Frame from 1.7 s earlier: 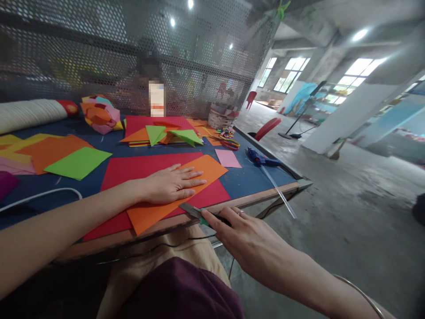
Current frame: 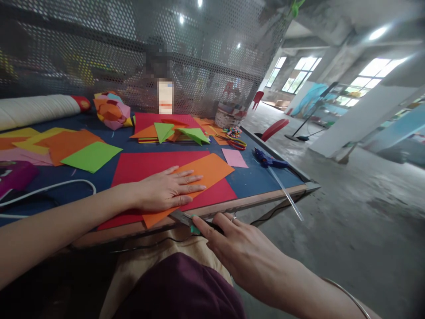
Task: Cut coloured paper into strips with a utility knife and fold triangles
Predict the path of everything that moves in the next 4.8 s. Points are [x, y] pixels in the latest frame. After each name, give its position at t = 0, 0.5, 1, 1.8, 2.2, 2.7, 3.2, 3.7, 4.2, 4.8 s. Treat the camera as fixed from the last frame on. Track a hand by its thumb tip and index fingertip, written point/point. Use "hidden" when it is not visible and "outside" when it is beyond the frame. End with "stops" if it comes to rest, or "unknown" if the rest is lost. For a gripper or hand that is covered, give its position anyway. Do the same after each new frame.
green and black utility knife: [197, 225] [189, 229] [184, 230] [183, 234] [179, 248] [242, 177] [246, 166] [244, 165] [252, 167] [252, 167]
orange paper sheet: [188, 191] hidden hidden hidden [188, 189] [184, 188] [180, 192] [170, 162] [174, 165] [174, 174]
right hand: [224, 243]/[193, 217] [215, 248]/[186, 224] [209, 248]/[182, 226] [204, 250]/[178, 227] [203, 262]/[173, 240] [248, 192]/[238, 172] [248, 169]/[247, 158] [245, 167]/[246, 158] [219, 183]/[217, 154] [228, 183]/[201, 171]

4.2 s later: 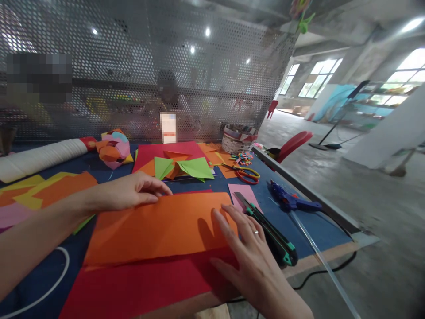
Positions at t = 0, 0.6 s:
right hand: [221, 248]/[215, 213] [233, 248]/[198, 229]

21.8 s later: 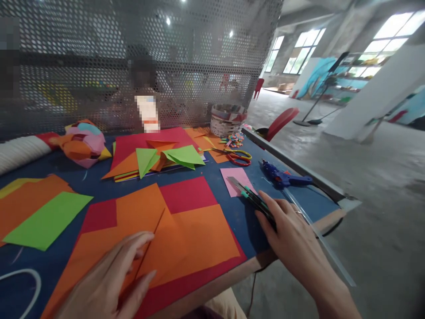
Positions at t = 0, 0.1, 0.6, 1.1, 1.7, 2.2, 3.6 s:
green and black utility knife: [255, 200] [254, 203] [220, 237] [224, 262] [233, 279] [233, 316] outside
orange paper sheet: hidden [148, 239] [147, 237] [148, 244] [156, 250] [154, 258] [151, 258]
right hand: [258, 210]/[257, 193] [258, 215]/[255, 195] [251, 250]/[224, 231] [261, 275]/[224, 252] [274, 300]/[229, 275] outside/[227, 315] outside/[212, 315]

